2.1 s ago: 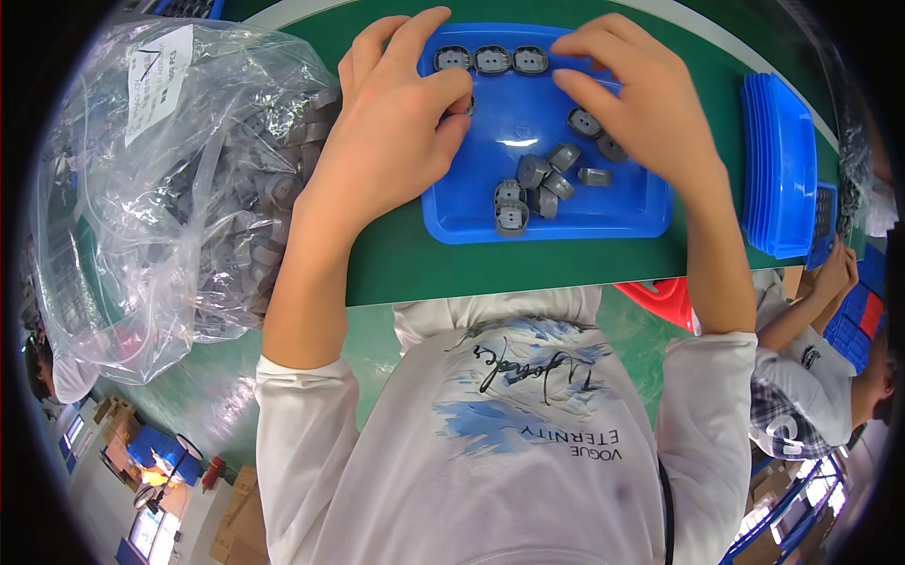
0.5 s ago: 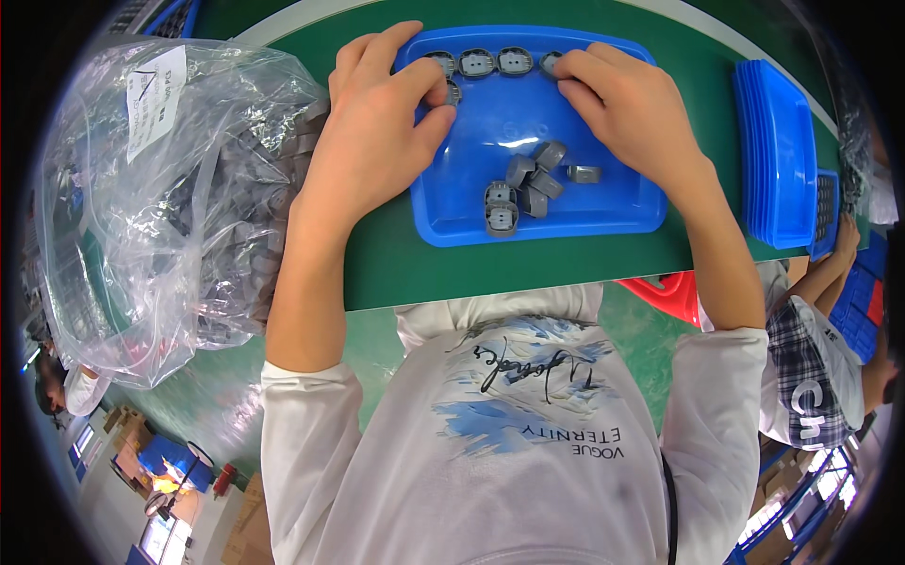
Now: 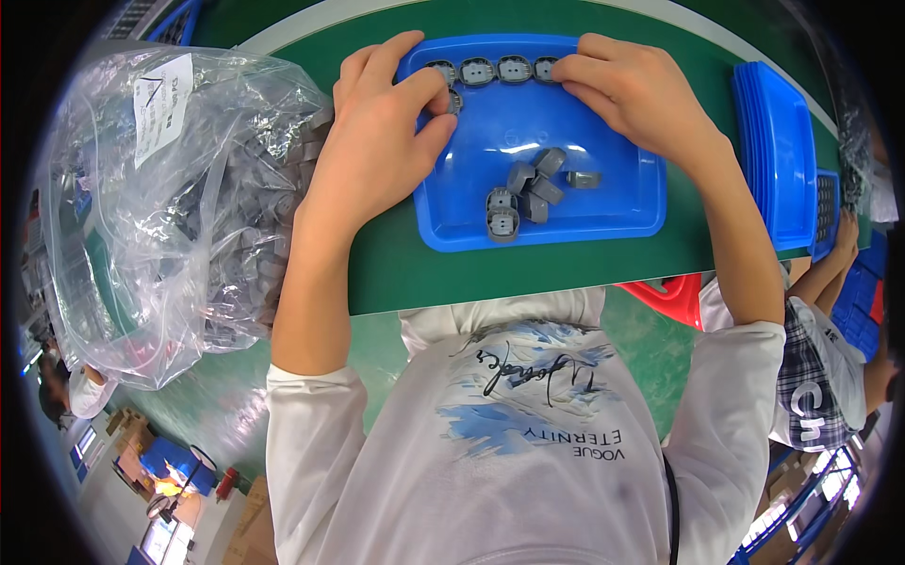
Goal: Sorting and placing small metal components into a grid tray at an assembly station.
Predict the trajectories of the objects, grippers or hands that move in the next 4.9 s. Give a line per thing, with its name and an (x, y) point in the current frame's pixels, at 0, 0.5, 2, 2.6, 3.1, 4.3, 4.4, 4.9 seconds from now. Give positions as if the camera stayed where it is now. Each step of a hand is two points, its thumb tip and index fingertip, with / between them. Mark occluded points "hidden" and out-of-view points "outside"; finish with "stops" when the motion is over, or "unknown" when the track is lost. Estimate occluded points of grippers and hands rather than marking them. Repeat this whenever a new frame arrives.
gray square socket component: hidden (604, 122) (622, 102) (591, 91) (574, 69) stops
gray square socket component: (583, 179) (583, 179) (583, 179) (583, 179) (583, 179) (634, 128) (637, 125) (615, 132)
left hand: (437, 119)/(427, 106) (446, 117)/(440, 103) (478, 120)/(468, 105) (436, 125)/(424, 112) (436, 122)/(424, 109) (436, 121)/(424, 107) (438, 121)/(427, 106) (427, 121)/(418, 109)
right hand: (572, 86)/(559, 70) (598, 87)/(609, 60) (639, 120)/(639, 103) (609, 111)/(604, 97) (592, 91)/(587, 78) (633, 124)/(644, 108) (628, 133)/(640, 119) (625, 137)/(612, 116)

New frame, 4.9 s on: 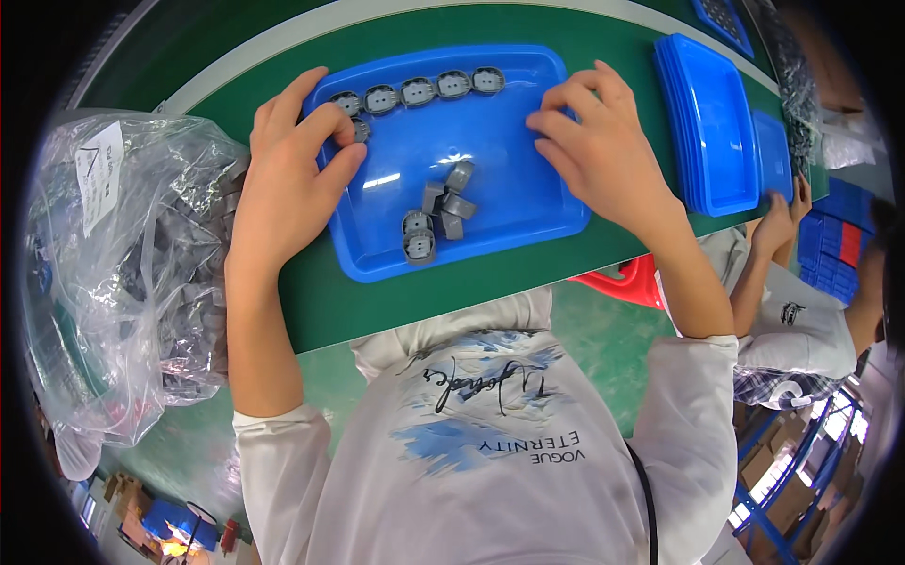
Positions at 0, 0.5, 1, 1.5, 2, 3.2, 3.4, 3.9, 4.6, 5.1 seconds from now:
gray square socket component: (539, 132) (517, 143) (531, 111) (516, 73) (528, 77) stops
gray square socket component: (433, 196) (433, 196) (433, 196) (433, 196) (445, 203) (436, 158) (428, 149) (410, 130) (396, 120) (391, 123)
gray square socket component: (460, 177) (460, 177) (460, 177) (460, 177) (497, 159) hidden hidden (450, 145) (426, 120) (427, 117)
gray square socket component: (458, 206) (458, 206) (458, 206) (458, 206) (475, 178) (478, 178) hidden hidden hidden hidden
left hand: (349, 150)/(338, 140) (348, 158)/(334, 148) (353, 157)/(342, 144) (346, 147)/(335, 128) (424, 216)/(445, 185) (421, 170)/(430, 148) (422, 150)/(422, 139) (400, 146)/(403, 130) (386, 134)/(384, 126) (350, 139)/(345, 115)
right hand: (552, 135)/(536, 116) (541, 149)/(546, 128) (551, 128)/(548, 112) (540, 91)/(526, 70) (506, 171)/(488, 147) (495, 172)/(494, 152) (465, 180)/(473, 156) (454, 164)/(466, 147) (447, 136)/(443, 124) (471, 134)/(468, 111)

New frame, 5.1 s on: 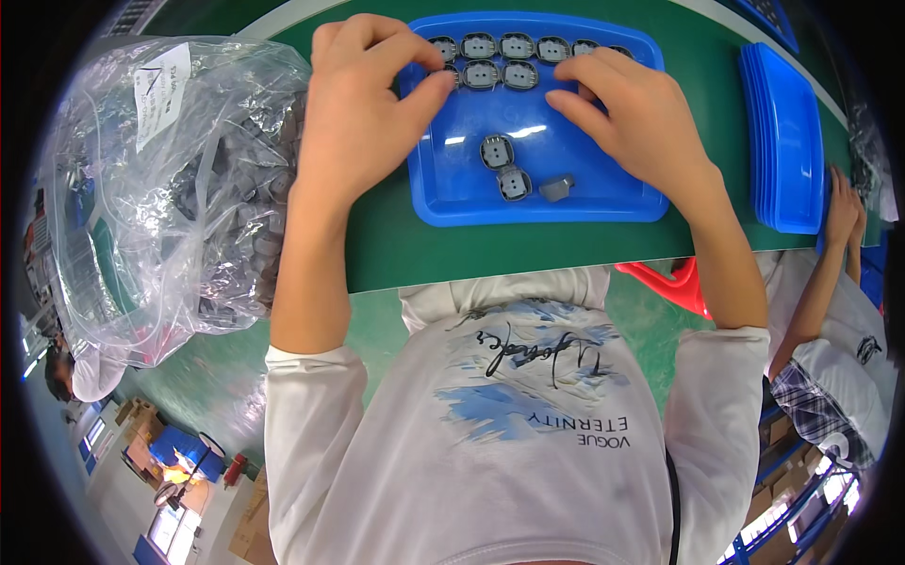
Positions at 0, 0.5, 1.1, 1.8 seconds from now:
gray square socket component: hidden (589, 117) (555, 90) (552, 79)
left hand: (438, 84)/(435, 59) (477, 161)/(505, 131) (473, 155)/(497, 123) unknown
right hand: (560, 99)/(558, 76) (594, 132)/(596, 101) (577, 110)/(574, 99) (568, 98)/(568, 88)

